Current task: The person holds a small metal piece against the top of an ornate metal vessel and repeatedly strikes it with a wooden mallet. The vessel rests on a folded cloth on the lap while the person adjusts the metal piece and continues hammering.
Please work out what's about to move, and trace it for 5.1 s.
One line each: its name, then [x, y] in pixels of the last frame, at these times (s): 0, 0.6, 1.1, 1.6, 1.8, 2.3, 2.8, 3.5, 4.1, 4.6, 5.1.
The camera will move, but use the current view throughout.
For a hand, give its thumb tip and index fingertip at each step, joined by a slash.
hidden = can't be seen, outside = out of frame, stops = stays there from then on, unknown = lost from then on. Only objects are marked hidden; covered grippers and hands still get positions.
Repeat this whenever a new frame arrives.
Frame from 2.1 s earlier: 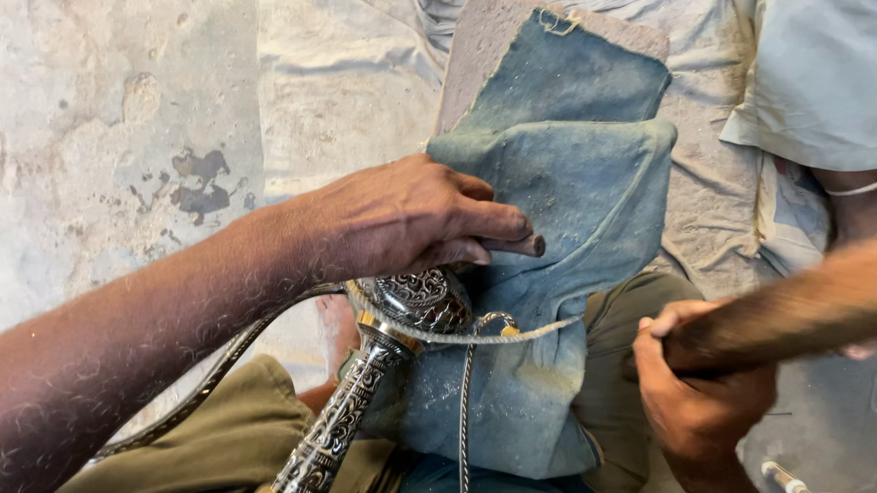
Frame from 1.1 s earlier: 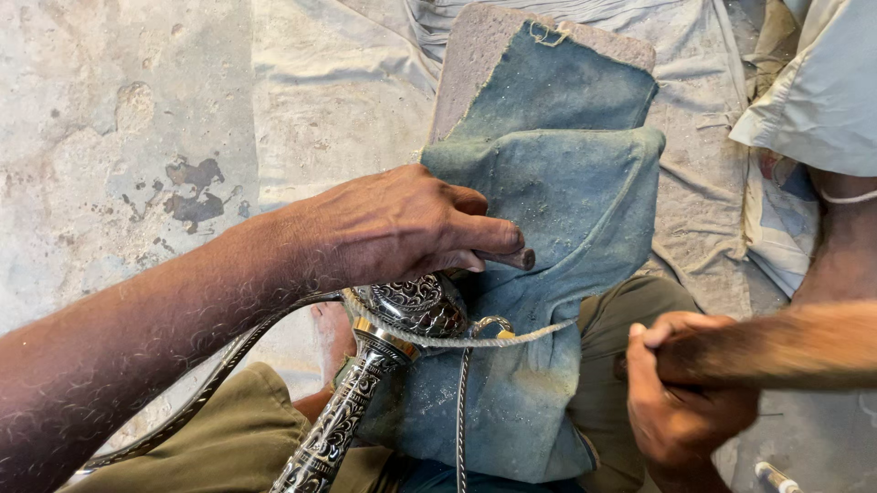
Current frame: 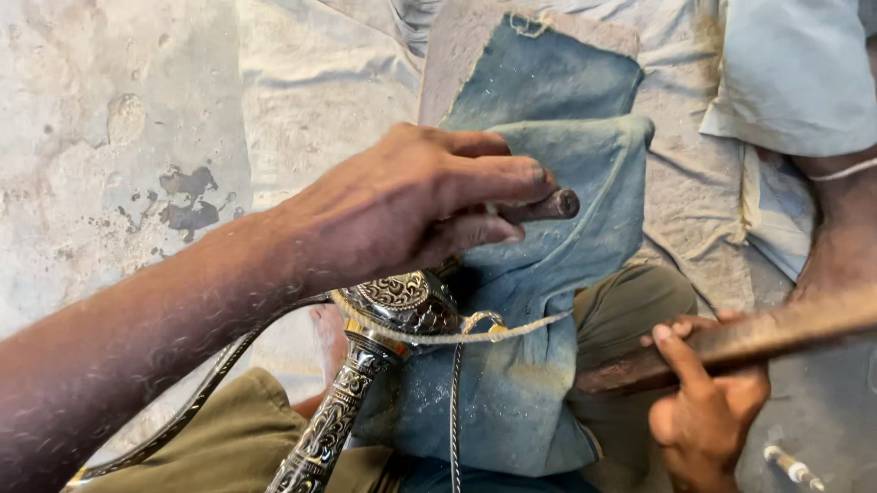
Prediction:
wooden mallet stick: [740, 342] [661, 347] [570, 326] [606, 334] [632, 321] [578, 304] [630, 315] [767, 372] [616, 381] hidden hidden
small metal chisel: [532, 208] [527, 234] [520, 255] [515, 243] [517, 238] [509, 240] [502, 233] [494, 221] [479, 282] outside hidden
white knotted rope: [449, 338] [449, 338] [449, 338] [449, 338] [449, 338] [449, 338] [449, 338] [449, 338] [514, 290] [549, 145] [553, 148]
left hand: [536, 242]/[552, 202] [511, 261]/[566, 218] [503, 262]/[554, 251] [500, 256]/[528, 237] [493, 258]/[537, 228] [489, 260]/[546, 226] [493, 253]/[540, 213] [479, 251]/[507, 216] [462, 294]/[444, 264] [490, 49]/outside [409, 461]/[399, 453]
right hand: [661, 335]/[707, 308] [578, 432]/[616, 355] [524, 415]/[564, 344] [556, 411]/[595, 346] [559, 405]/[601, 361] [546, 402]/[582, 342] [573, 405]/[603, 364] [629, 357]/[652, 358] [605, 405]/[623, 348] [602, 388]/[618, 358] [575, 392]/[584, 362]

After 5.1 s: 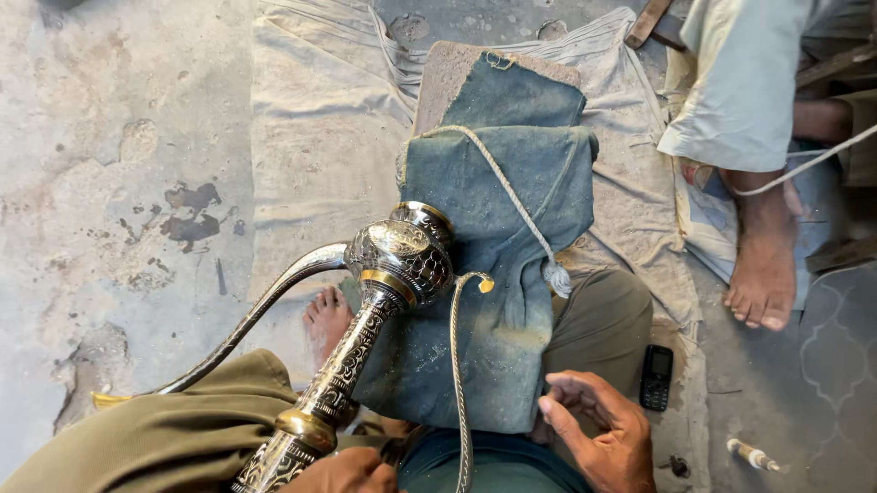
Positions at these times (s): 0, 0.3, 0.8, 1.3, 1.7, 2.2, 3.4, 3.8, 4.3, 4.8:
wooden mallet stick: hidden hidden hidden hidden hidden hidden [543, 414] [629, 339] [567, 312] [545, 322]
small metal chisel: hidden hidden hidden hidden hidden hidden [485, 208] [490, 224] [491, 230] [488, 235]
ornate engraved metal ewer: [381, 297] [380, 292] [396, 276] [359, 262] [370, 246] [374, 274] [368, 292] stops
left hand: [389, 484]/[380, 475] [338, 482]/[356, 471] [261, 356]/[272, 339] [50, 277]/[108, 286] [63, 228]/[92, 220] [165, 317]/[124, 340] [468, 232]/[495, 206] [474, 233]/[495, 216] [471, 241]/[507, 223] [469, 244]/[503, 227]
right hand: [546, 406]/[552, 379] [508, 410]/[510, 382] [497, 412]/[498, 383] [513, 371]/[537, 341] [419, 399]/[366, 376] [446, 402]/[429, 371] [541, 322]/[562, 290] [593, 367]/[604, 347] [545, 396]/[570, 354] [524, 399]/[552, 351]

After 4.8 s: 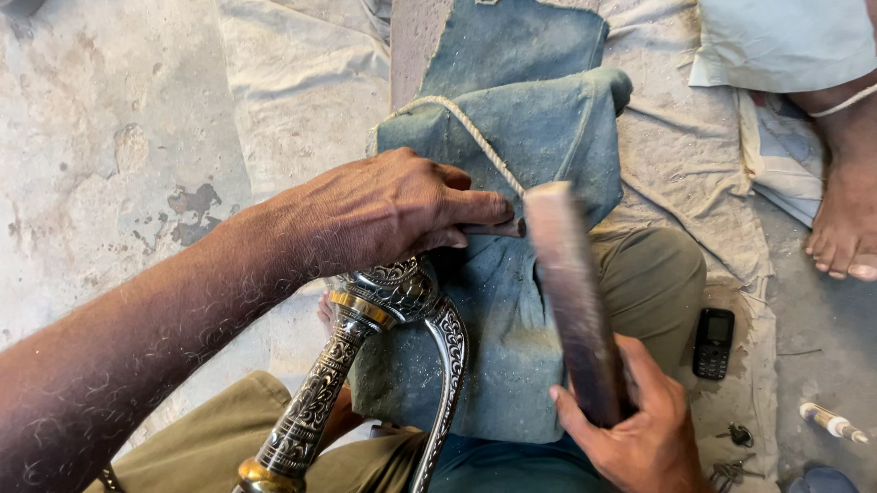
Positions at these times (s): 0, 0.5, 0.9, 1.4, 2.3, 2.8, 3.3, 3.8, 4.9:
wooden mallet stick: [575, 308] [640, 338] [624, 331] [676, 343] [584, 330] [620, 339] [705, 345] [663, 269] [632, 267]
small metal chisel: [491, 229] [492, 231] [493, 236] [493, 236] [497, 242] [493, 246] [490, 184] [445, 192] [466, 210]
left hand: [467, 244]/[509, 216] [474, 248]/[524, 217] [470, 249]/[525, 219] [470, 248]/[515, 226] [477, 237]/[532, 220] [479, 240]/[526, 225] [485, 210]/[521, 188] [453, 223]/[446, 186] [450, 236]/[483, 191]
right hand: [557, 397]/[586, 342] [557, 392]/[608, 336] [570, 396]/[605, 343] [592, 385]/[634, 341] [565, 412]/[590, 375] [576, 402]/[606, 355] [598, 399]/[631, 360] [616, 380]/[635, 320] [596, 369]/[631, 315]

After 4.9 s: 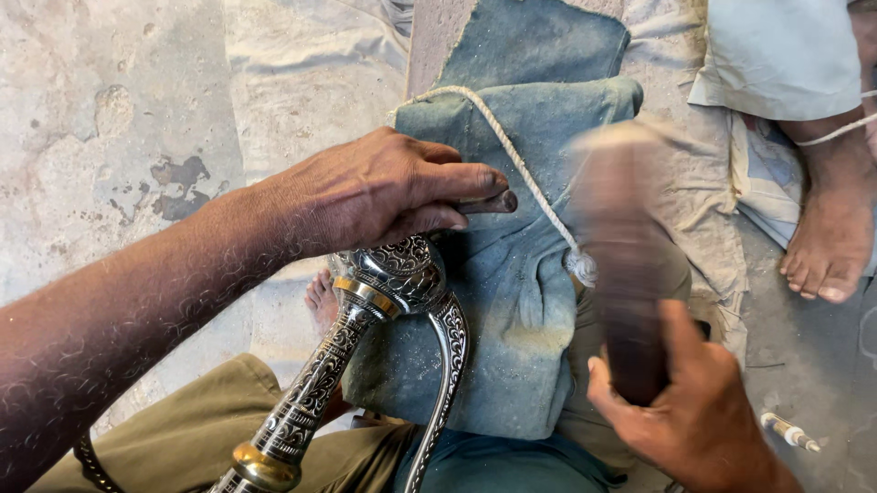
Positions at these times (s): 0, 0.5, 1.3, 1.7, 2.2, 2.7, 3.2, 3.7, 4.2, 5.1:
wooden mallet stick: [628, 274] [580, 288] [626, 310] [621, 317] [729, 382] [572, 312] [724, 353] [576, 315] [702, 318] [576, 315]
small metal chisel: [484, 204] [481, 211] [485, 214] [489, 218] [491, 215] [486, 220] [495, 216] [484, 222] [517, 215] [515, 225]
left hand: [465, 229]/[502, 187] [465, 235]/[508, 195] [466, 230]/[507, 196] [466, 234]/[509, 201] [470, 237]/[509, 205] [472, 236]/[509, 208] [469, 232]/[507, 212] [480, 236]/[520, 215] [498, 237]/[550, 198] [495, 241]/[539, 219]
right hand: [586, 370]/[624, 320] [570, 375]/[595, 328] [581, 396]/[662, 338] [558, 401]/[589, 359] [580, 389]/[627, 360] [553, 410]/[583, 362] [584, 392]/[637, 353] [543, 400]/[572, 353] [649, 393]/[671, 332] [542, 389]/[562, 324]

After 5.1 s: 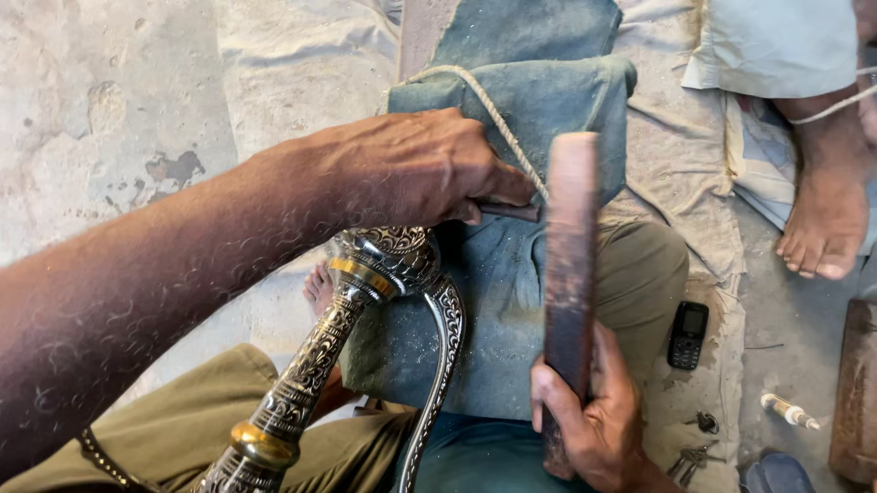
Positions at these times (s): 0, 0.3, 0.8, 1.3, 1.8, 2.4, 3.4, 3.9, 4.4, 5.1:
wooden mallet stick: [569, 301] [603, 313] [651, 312] [653, 322] [667, 312] [677, 319] [671, 318] [644, 292] [631, 306] outside
small metal chisel: [507, 210] [498, 194] [498, 184] [486, 197] [289, 93] [145, 239] [375, 342] [391, 398] [331, 303] [443, 120]
ornate engraved metal ewer: [356, 289] [356, 289] [356, 289] [356, 289] [356, 289] [363, 253] [493, 278] [484, 289] stops
left hand: [487, 225]/[531, 204] [486, 207]/[524, 175] [471, 205]/[513, 170] [475, 209]/[522, 175] [256, 84]/[280, 25] [219, 249]/[222, 223] [374, 364]/[406, 352] [375, 415]/[403, 390] [362, 308]/[366, 272] [449, 162]/[442, 147]
right hand: [536, 374]/[554, 311] [561, 377]/[576, 330] [589, 394]/[619, 334] [615, 387]/[626, 329] [628, 331]/[635, 306] [611, 356]/[633, 327] [600, 378]/[628, 334] [585, 347]/[611, 318] [578, 357]/[598, 330] [681, 367]/[722, 291]

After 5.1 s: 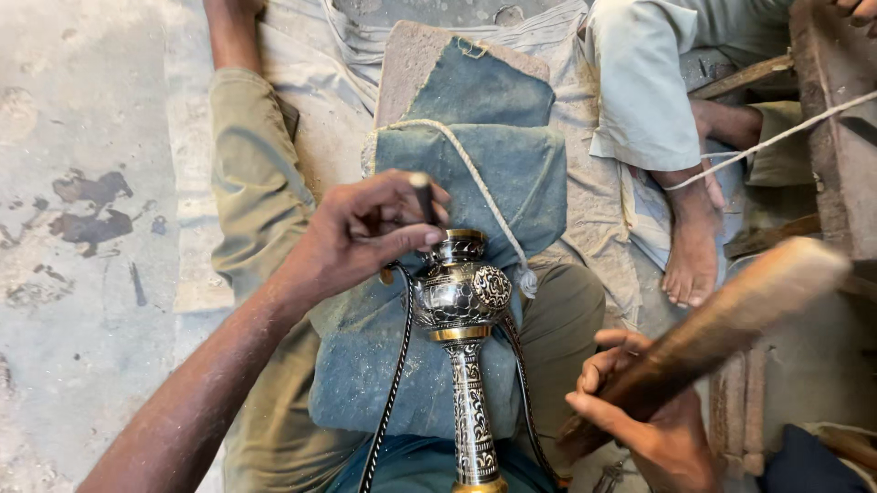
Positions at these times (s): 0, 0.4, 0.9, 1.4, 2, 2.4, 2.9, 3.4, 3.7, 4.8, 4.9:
wooden mallet stick: [699, 345] [676, 259] [585, 244] [600, 245] [604, 262] [606, 268] [632, 261] [776, 231] [778, 294] [776, 345] [773, 348]
small metal chisel: [428, 205] [428, 220] [450, 240] [464, 241] [458, 250] [460, 252] [467, 252] [474, 254] [478, 257] [482, 257] [483, 262]
left hand: [429, 239]/[425, 228] [437, 246]/[432, 214] [447, 266]/[459, 242] [452, 270]/[467, 241] [455, 270]/[475, 244] [455, 271]/[474, 243] [454, 270]/[482, 236] [458, 271]/[480, 244] [454, 272]/[482, 242] [460, 276]/[498, 247] [462, 275]/[502, 246]
right hand: [590, 399]/[610, 340] [678, 337]/[693, 276] [677, 286]/[654, 221] [663, 298]/[662, 232] [699, 303]/[679, 238] [688, 295]/[693, 228] [692, 301]/[700, 247] [674, 284]/[685, 250] [659, 289]/[697, 257] [689, 313]/[771, 279] [694, 314]/[764, 284]

